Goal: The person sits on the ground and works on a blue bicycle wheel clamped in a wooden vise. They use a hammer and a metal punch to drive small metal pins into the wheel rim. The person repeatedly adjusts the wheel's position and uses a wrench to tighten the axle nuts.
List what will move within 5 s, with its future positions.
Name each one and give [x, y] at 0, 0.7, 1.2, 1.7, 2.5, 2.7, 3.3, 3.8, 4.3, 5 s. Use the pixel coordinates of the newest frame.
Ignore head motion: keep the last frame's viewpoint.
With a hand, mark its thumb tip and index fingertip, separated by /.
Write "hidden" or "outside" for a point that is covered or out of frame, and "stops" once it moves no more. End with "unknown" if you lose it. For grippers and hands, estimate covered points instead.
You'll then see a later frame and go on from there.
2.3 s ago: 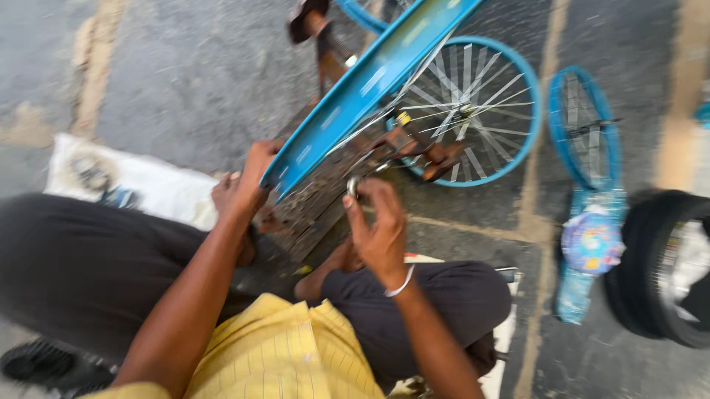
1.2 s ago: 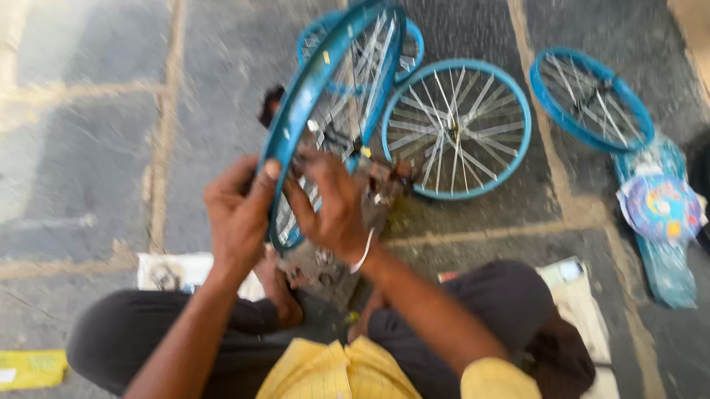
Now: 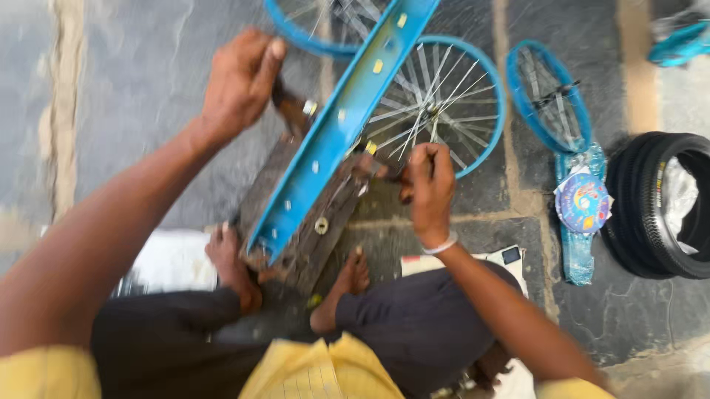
blue spoked bicycle wheel: [338, 122] [338, 122] [338, 122] [338, 122] [393, 202] [390, 185] [372, 219] [381, 192] [392, 207] outside
wooden vise with rusty screw knobs: [305, 211] [342, 218] [342, 227] [357, 226] [342, 259] [354, 261] [336, 285] [339, 259] [339, 259] [316, 248]
left hand: [284, 45]/[269, 60] [275, 60]/[263, 88] [295, 68]/[279, 91] [309, 66]/[288, 77] [378, 206]/[372, 144] [378, 227]/[368, 192] [364, 241]/[359, 199] [357, 224]/[353, 184] [328, 275]/[347, 223] outside
right hand: [419, 150]/[414, 158] [437, 168]/[434, 158] [439, 166]/[426, 163] [401, 204]/[410, 190] [363, 250]/[396, 220] [401, 218]/[449, 193] [377, 246]/[416, 219] [346, 288]/[353, 271] [303, 334]/[304, 328] [326, 161]/[341, 136]

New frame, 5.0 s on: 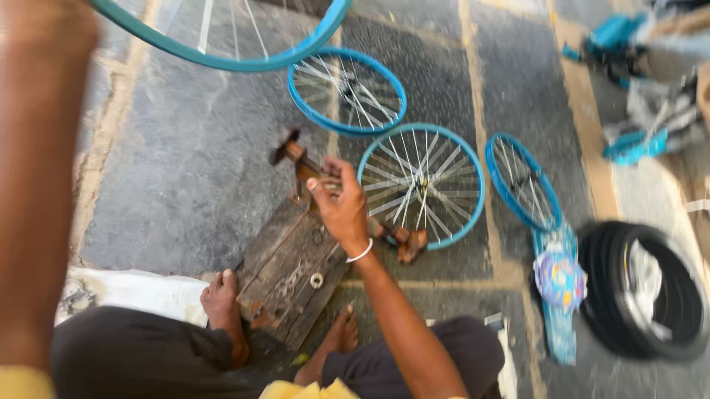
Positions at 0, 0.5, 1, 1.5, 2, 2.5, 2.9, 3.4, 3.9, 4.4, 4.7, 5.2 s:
blue spoked bicycle wheel: [222, 17] [157, 86] [172, 72] [175, 102] stops
blue spoked bicycle wheel: [422, 185] [422, 185] [422, 185] [422, 185] [422, 185] [422, 185] [411, 176] [527, 159] [355, 109] [289, 163] [337, 171] [310, 178]
wooden vise with rusty screw knobs: [297, 264] [279, 251] [265, 247] [284, 272] [284, 272] [284, 272] [284, 272] [284, 272] [284, 272] [284, 272] [289, 273] [285, 278]
left hand: [148, 7]/outside [131, 119]/[122, 114] [174, 124]/[185, 128] [130, 105]/[135, 107] [277, 165]/[283, 163] [373, 218]/[368, 218] [364, 228]/[363, 227] [403, 180]/[397, 183] [407, 162]/[414, 107] [275, 205]/[277, 190] [317, 205]/[307, 197] [299, 204]/[304, 189]
right hand: [313, 183]/[327, 167] [319, 153]/[317, 170] [294, 163]/[299, 166] [300, 158]/[302, 164] [329, 157]/[316, 175] [449, 232]/[450, 242] [448, 213]/[445, 221] [486, 193]/[511, 188] [314, 321]/[347, 302] [412, 234]/[422, 209] [428, 232]/[426, 218] [417, 245]/[424, 224]

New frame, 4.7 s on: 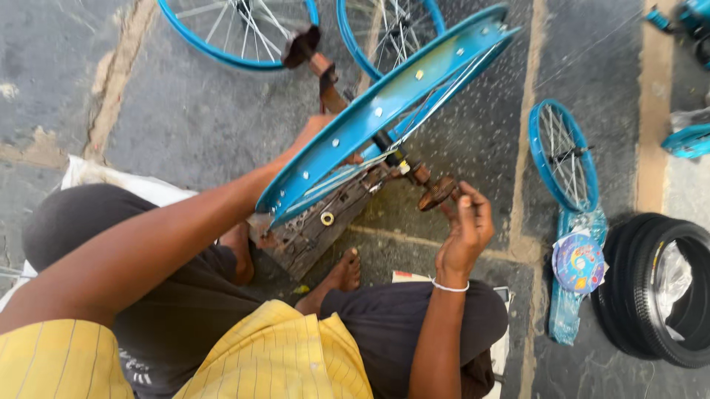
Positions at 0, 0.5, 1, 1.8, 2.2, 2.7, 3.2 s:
blue spoked bicycle wheel: [383, 122] [357, 120] [356, 119] [349, 117] [352, 120] stops
left hand: [355, 155]/[346, 146] [340, 146]/[348, 133] [337, 147]/[345, 133] [335, 142]/[339, 139] [335, 137]/[337, 136] [336, 134]/[335, 136] [336, 141]/[332, 137]
right hand: [463, 199]/[463, 185] [450, 208]/[461, 190] [442, 202]/[450, 177] [435, 210]/[450, 177] [435, 213]/[458, 177] [412, 219]/[442, 179] [453, 202]/[462, 178]

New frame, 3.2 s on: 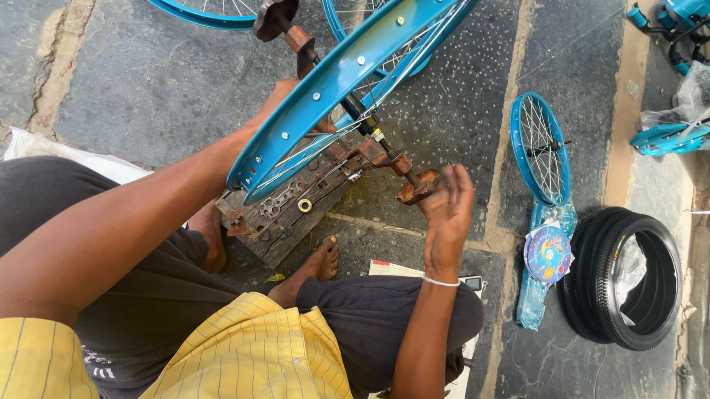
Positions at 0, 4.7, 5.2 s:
blue spoked bicycle wheel: [351, 94] [366, 86] [366, 86]
wooden vise with rusty screw knobs: [293, 197] [352, 161] [358, 159]
right hand: [450, 188]/[459, 163] [432, 153]/[432, 157] [425, 149]/[435, 151]

